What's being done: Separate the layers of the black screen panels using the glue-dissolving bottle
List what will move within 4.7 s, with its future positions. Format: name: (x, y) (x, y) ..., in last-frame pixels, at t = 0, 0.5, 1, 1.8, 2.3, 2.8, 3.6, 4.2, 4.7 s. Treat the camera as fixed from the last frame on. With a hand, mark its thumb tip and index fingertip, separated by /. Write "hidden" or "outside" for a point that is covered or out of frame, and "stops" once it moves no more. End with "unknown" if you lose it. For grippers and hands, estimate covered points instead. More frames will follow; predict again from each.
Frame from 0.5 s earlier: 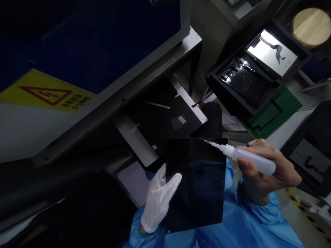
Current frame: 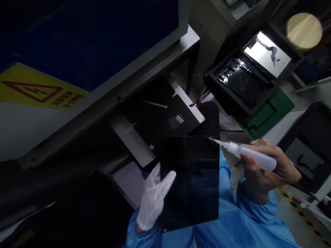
black screen panel: (190, 183) (171, 174) (156, 168) (162, 166) (165, 169) (171, 154) (177, 136) (180, 138) (179, 138)
white squeeze bottle with nozzle: (252, 156) (194, 107) (178, 98) stops
thin translucent plastic pry sheet: (175, 122) (175, 122) (175, 122) hidden hidden (185, 118) (196, 118) (191, 118) (191, 118)
right hand: (240, 150)/(241, 147) (188, 110)/(195, 106) (177, 106)/(181, 99) (170, 122)/(175, 117) (172, 118)/(178, 114) (193, 119)/(195, 121) (204, 119)/(204, 119) (199, 114)/(198, 117) (199, 115)/(198, 118)

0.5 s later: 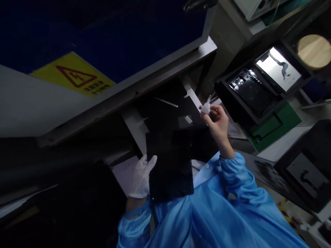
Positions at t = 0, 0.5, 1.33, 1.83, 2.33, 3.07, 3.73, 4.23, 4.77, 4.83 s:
black screen panel: (177, 169) (163, 162) (168, 161) (170, 166) (177, 152) (184, 136) stops
white squeeze bottle with nozzle: (206, 109) (190, 99) stops
thin translucent plastic pry sheet: (184, 122) (184, 122) hidden hidden (195, 119) (205, 120) (200, 119) stops
right hand: (200, 111)/(206, 109) (188, 107)/(192, 101) (179, 121)/(184, 117) (182, 117)/(188, 115) (202, 120)/(204, 123) (213, 122)/(212, 123) (208, 117)/(206, 120) stops

